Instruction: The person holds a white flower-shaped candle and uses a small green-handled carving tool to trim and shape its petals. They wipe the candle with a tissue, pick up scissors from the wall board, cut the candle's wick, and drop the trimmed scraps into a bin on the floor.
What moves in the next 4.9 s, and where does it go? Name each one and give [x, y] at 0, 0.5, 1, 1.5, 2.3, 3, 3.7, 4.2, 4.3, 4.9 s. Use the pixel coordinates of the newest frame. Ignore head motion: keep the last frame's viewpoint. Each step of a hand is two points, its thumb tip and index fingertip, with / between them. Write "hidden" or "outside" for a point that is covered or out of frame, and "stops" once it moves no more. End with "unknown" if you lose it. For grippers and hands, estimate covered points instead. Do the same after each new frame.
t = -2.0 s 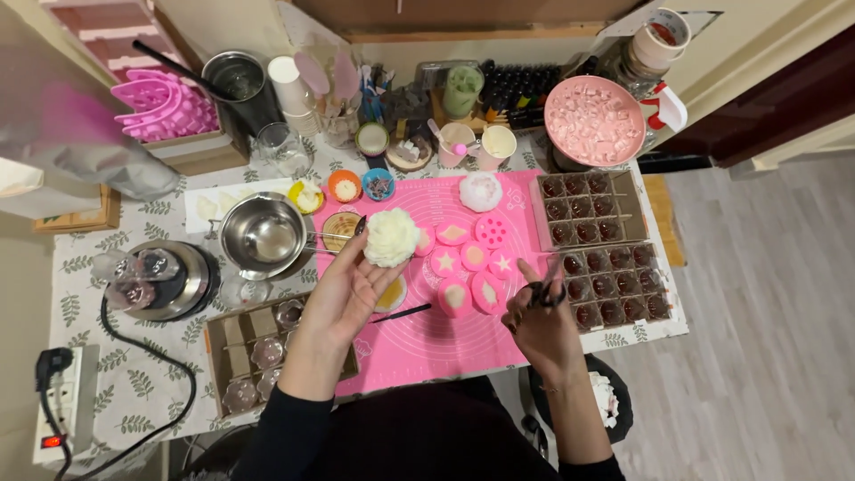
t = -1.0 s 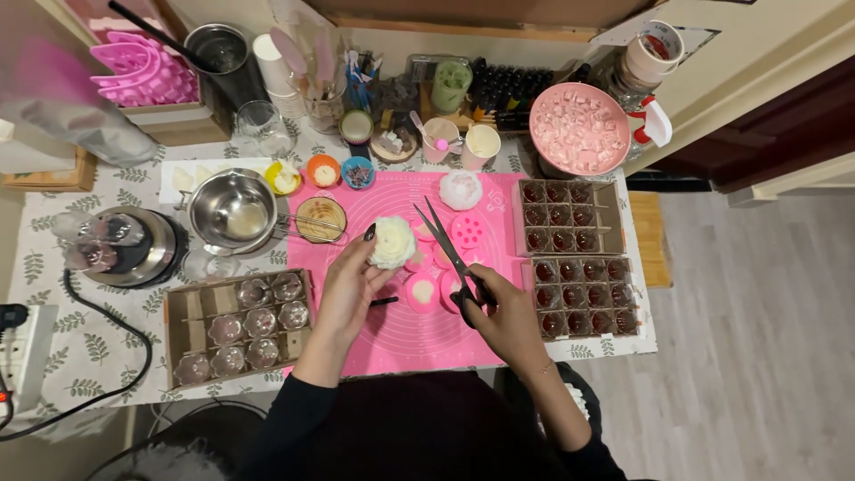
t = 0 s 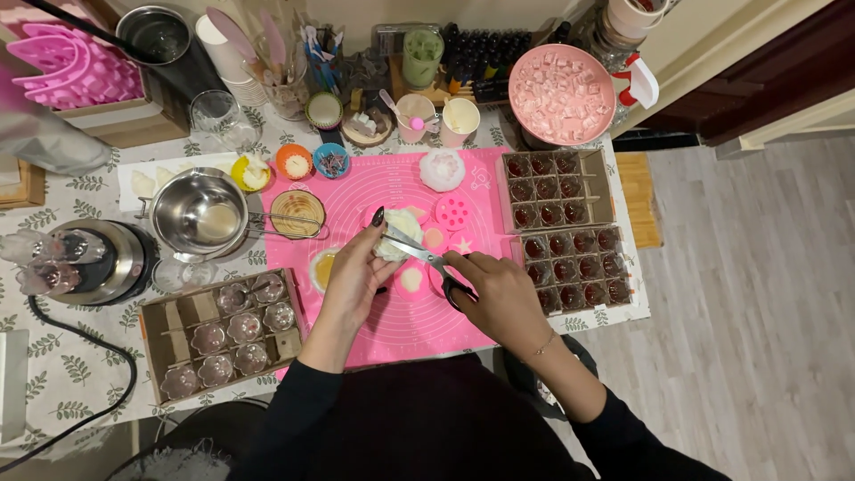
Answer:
white flower-shaped candle: [399, 234] [351, 222] [292, 201] [294, 178] [292, 186] [282, 152] [267, 174] [283, 164] [285, 166] [294, 168]
large black-handled scissors: [436, 262] [425, 250] [405, 97] outside outside [320, 2] [291, 18] stops
small light-blue scissors: hidden hidden outside outside outside outside outside outside outside [408, 130]
left hand: [376, 224]/[391, 227] [303, 218]/[337, 211] [245, 207]/[275, 194] [245, 188]/[275, 171] [242, 192]/[274, 180] [251, 159]/[270, 147] [248, 189]/[256, 168] [254, 176]/[272, 163] [255, 177]/[272, 163] [250, 171]/[268, 148]
right hand: [451, 290]/[447, 257] [444, 282]/[443, 245] [444, 131]/[436, 94] outside [326, 6]/outside [336, 45]/[316, 24] outside outside outside [440, 92]/[427, 106]

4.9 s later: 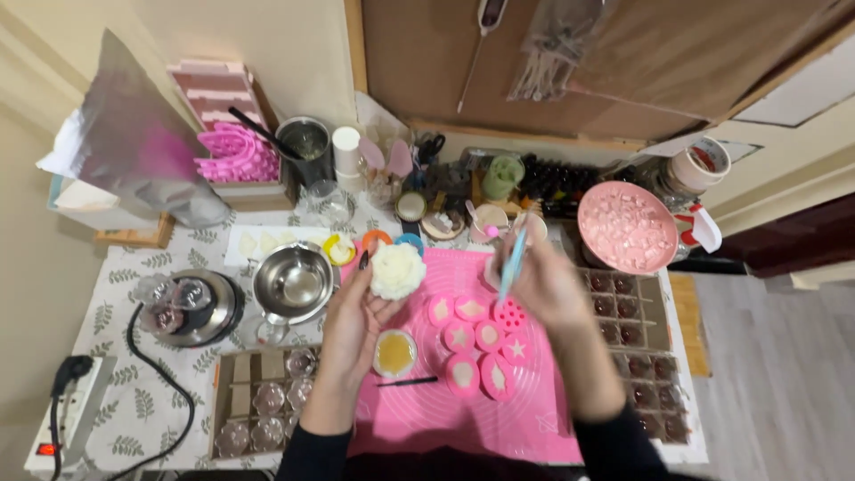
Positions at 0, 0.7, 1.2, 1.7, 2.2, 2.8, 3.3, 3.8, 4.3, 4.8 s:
white flower-shaped candle: [397, 270] [443, 302] [456, 321] [455, 329] [458, 332] [463, 335] [462, 336] [438, 322] [452, 328] [478, 349]
small light-blue scissors: [513, 262] [483, 470] [566, 379] [504, 371] [496, 378] [505, 378] [501, 375] [532, 353] [530, 420] [532, 427]
left hand: [365, 268]/[378, 250] [414, 290]/[427, 262] [427, 305]/[442, 286] [433, 313]/[446, 285] [434, 315]/[446, 287] [449, 321]/[454, 290] [447, 320]/[453, 294] [413, 303]/[430, 289] [432, 315]/[441, 293] [459, 334]/[470, 310]
right hand: [528, 225]/[516, 235] outside/[446, 472] [569, 378]/[558, 335] [532, 373]/[519, 298] [524, 370]/[500, 308] [532, 366]/[506, 317] [526, 360]/[492, 321] [554, 343]/[527, 303] [522, 434]/[540, 425] [524, 435]/[538, 442]

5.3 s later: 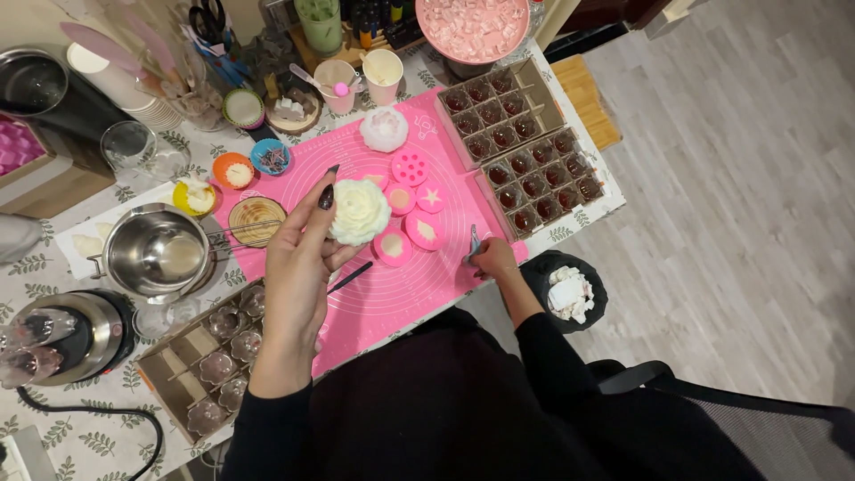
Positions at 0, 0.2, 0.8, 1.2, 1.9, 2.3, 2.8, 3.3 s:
white flower-shaped candle: [358, 211] [350, 214] [335, 217] [304, 219] [496, 207] [600, 206] [602, 223] [620, 217]
left hand: [327, 206]/[330, 178] [319, 210]/[322, 180] [300, 216]/[304, 187] [271, 220]/[264, 186] [470, 203]/[483, 199] [586, 199]/[590, 200] [598, 208]/[592, 215] [615, 201]/[609, 210]
right hand: [471, 260]/[478, 258] [469, 254]/[476, 254] [476, 224]/[479, 227] [470, 215]/[465, 211] [576, 252]/[569, 242] [585, 314]/[580, 313] [572, 319]/[571, 314] [575, 309]/[573, 311]

